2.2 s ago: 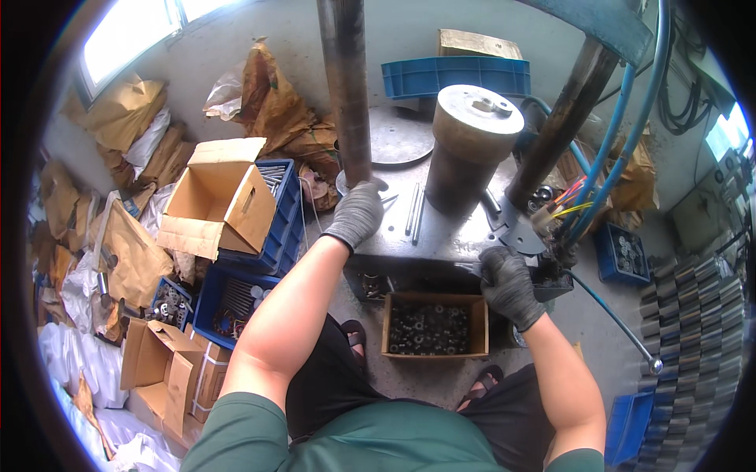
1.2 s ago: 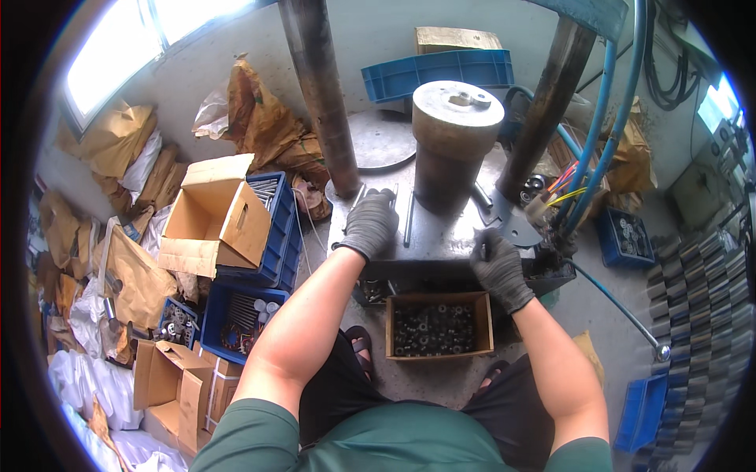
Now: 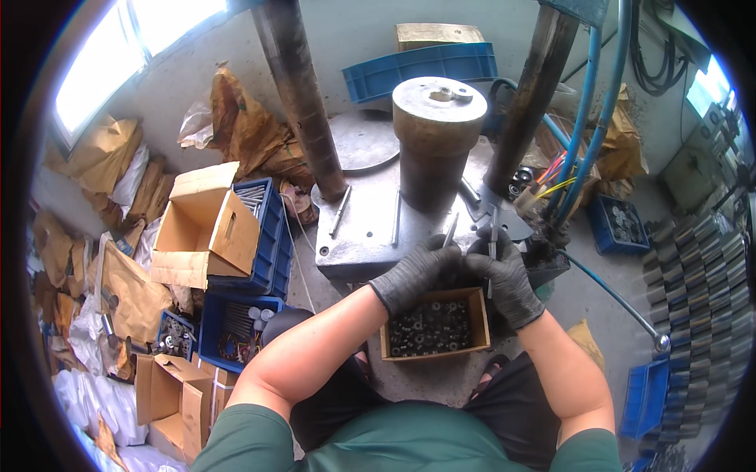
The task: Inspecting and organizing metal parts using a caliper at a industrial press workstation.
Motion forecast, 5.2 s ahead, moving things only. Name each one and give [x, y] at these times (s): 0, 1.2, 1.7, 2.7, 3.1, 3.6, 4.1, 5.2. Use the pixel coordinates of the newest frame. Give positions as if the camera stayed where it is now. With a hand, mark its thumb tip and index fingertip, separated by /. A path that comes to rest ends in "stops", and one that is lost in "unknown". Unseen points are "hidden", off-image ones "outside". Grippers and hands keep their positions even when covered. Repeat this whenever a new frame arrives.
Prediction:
steel measuring caliper: [493, 240] [471, 255] [496, 238] [469, 273] [468, 266] [466, 265] [453, 243] [471, 240]
thin steel shaft: [450, 232] [423, 220] [445, 226] [455, 251] [451, 243] [447, 239] [413, 203] [412, 212]
left hand: [460, 251]/[460, 255] [438, 234]/[441, 244] [436, 236]/[438, 238] [439, 252]/[456, 243] [432, 246]/[454, 231] [432, 237]/[453, 226] [409, 224]/[417, 202] [424, 232]/[424, 222]
right hand: [473, 261]/[476, 240] [493, 262]/[479, 242] [500, 259]/[498, 236] [478, 294]/[463, 267] [474, 285]/[463, 260] [474, 295]/[459, 263] [464, 251]/[460, 233] [455, 254]/[461, 248]

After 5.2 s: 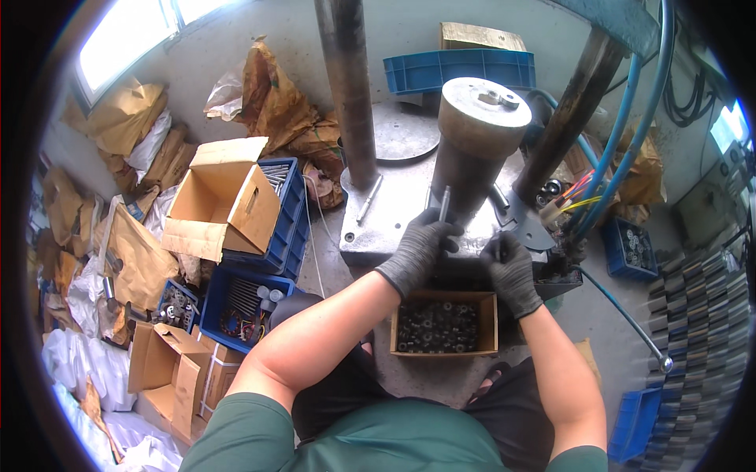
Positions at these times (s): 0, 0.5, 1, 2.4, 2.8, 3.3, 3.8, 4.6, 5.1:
steel measuring caliper: [497, 244] [503, 242] [482, 250] [504, 245] [507, 253] [485, 273] [487, 268] [488, 273] [486, 257]
thin steel shaft: [444, 209] [463, 226] [436, 213] [466, 219] [472, 239] [475, 251] [476, 244] [477, 248] [417, 197]
left hand: [454, 230]/[454, 220] [475, 243]/[475, 242] [455, 228]/[453, 230] [457, 233]/[463, 230] [459, 243]/[460, 230] [460, 253]/[476, 246] [460, 249]/[477, 240] [463, 251]/[478, 244] [413, 217]/[417, 191]
right hand: [480, 256]/[487, 251] [485, 255]/[489, 243] [495, 276]/[489, 238] [502, 263]/[503, 236] [511, 275]/[509, 250] [491, 295]/[480, 265] [495, 288]/[487, 260] [499, 300]/[486, 270] [500, 276]/[492, 253]

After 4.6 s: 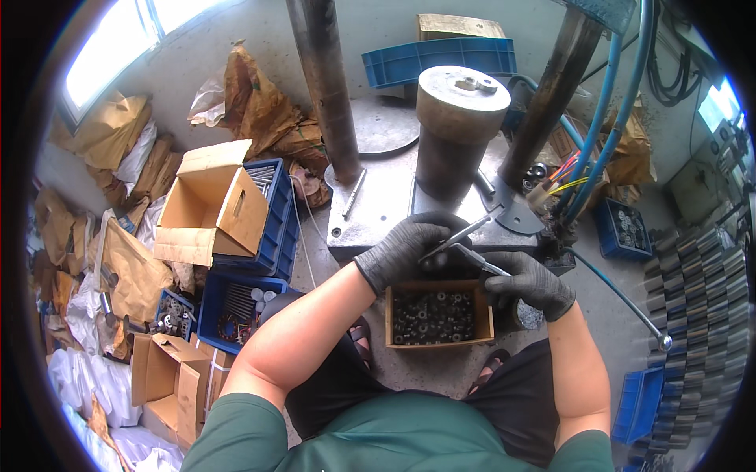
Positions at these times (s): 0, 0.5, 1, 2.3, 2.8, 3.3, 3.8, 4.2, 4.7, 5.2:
steel measuring caliper: [476, 258] [474, 244] [457, 231] [506, 217] [497, 225] [487, 230] [472, 233] [472, 235] [498, 225] [492, 246]
thin steel shaft: [461, 234] [399, 187] [374, 185] [367, 200] stops
thin steel shaft: [411, 197] [411, 197] [411, 197] [437, 205] [464, 219] [438, 201] [433, 198] [440, 197] [458, 207] [475, 225]
left hand: [449, 238]/[464, 231] [398, 208]/[401, 182] [371, 199]/[374, 191] [443, 224]/[446, 213] [473, 241]/[473, 240] [449, 221]/[451, 228] [440, 215]/[443, 218] [445, 220]/[445, 223] [439, 221]/[439, 218] [448, 227]/[454, 222]
right hand: [488, 285]/[474, 256] [489, 262]/[480, 239] [476, 233]/[466, 214] [484, 239]/[489, 221] [475, 242]/[480, 221] [476, 255]/[481, 220] [496, 252]/[483, 224] [499, 250]/[482, 225] [500, 245]/[500, 222] [499, 267]/[489, 244]

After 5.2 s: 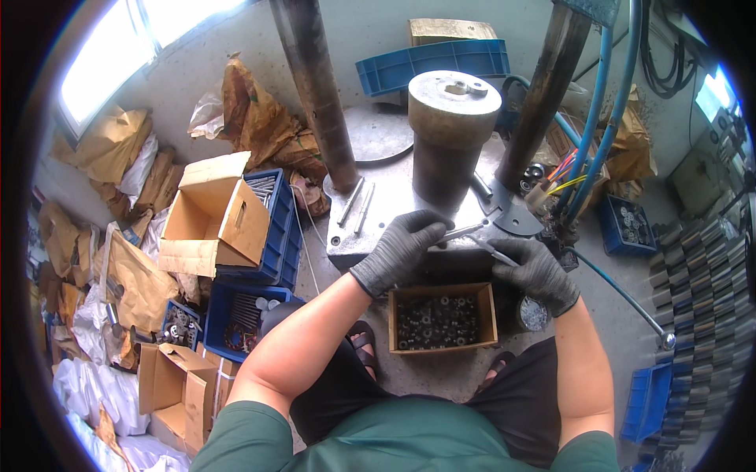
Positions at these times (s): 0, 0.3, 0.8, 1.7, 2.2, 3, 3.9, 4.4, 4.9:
steel measuring caliper: [490, 249] [471, 257] [469, 256] [456, 240] [458, 240] [505, 274] [498, 263] [489, 260] [486, 252]
thin steel shaft: [459, 232] [456, 239] [456, 233] [409, 190] [409, 192] [466, 214] [439, 197] [434, 195] [438, 205]
left hand: [444, 232]/[451, 227] [438, 240]/[457, 231] [433, 240]/[455, 227] [414, 214]/[413, 186] [417, 209]/[420, 196] [457, 220]/[454, 217] [444, 210]/[441, 200] [441, 209]/[440, 201] [452, 221]/[451, 216]
right hand: [497, 270]/[487, 247] [481, 279]/[468, 254] [479, 279]/[465, 253] [474, 248]/[463, 229] [477, 249]/[465, 230] [505, 294]/[506, 278] [496, 290]/[493, 264] [492, 289]/[491, 254] [491, 278]/[495, 242]

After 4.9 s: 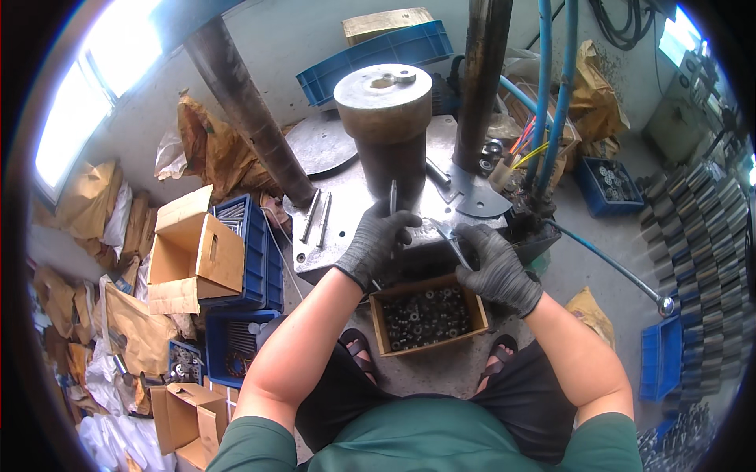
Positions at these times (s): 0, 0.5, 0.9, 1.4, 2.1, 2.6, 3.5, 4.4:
steel measuring caliper: [450, 242] [445, 239] [442, 237] [440, 237] [471, 228] [468, 253] [441, 259] [458, 205]
thin steel shaft: [392, 203] [388, 210] [384, 209] [383, 208] [411, 215] [432, 237] [412, 241] [358, 214]
left hand: [409, 217]/[409, 212] [409, 220]/[406, 221] [406, 219]/[403, 218] [405, 220]/[406, 215] [406, 224]/[411, 216] [417, 239]/[423, 228] [404, 237]/[424, 228] [355, 231]/[360, 228]
right hand: [460, 268]/[458, 231] [471, 259]/[454, 227] [469, 258]/[452, 225] [468, 257]/[450, 225] [474, 246]/[468, 218] [478, 270]/[464, 241] [457, 285]/[441, 255] [460, 213]/[466, 196]

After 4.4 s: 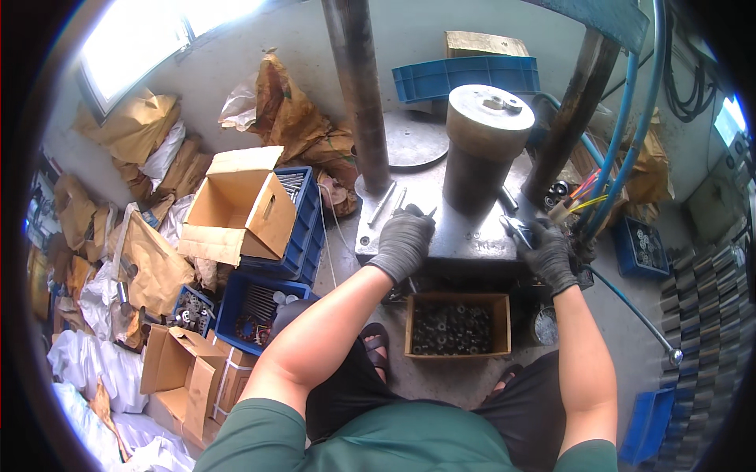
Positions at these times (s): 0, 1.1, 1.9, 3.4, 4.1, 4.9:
thin steel shaft: [382, 204] [407, 210] [239, 182] hidden hidden hidden
thin steel shaft: [399, 201] [404, 217] [236, 183] hidden hidden hidden
thin steel shaft: [428, 215] [417, 220] [247, 184] hidden hidden hidden
left hand: [421, 230]/[426, 228] [403, 231]/[396, 211] [247, 191]/[248, 186] [385, 188]/[389, 172] [363, 176]/[366, 161] [365, 175]/[366, 163]
right hand: [519, 239]/[527, 225] [539, 262]/[540, 254] [560, 312]/[559, 298] [596, 420]/[595, 418] [583, 450]/[578, 445] [596, 361]/[604, 345]

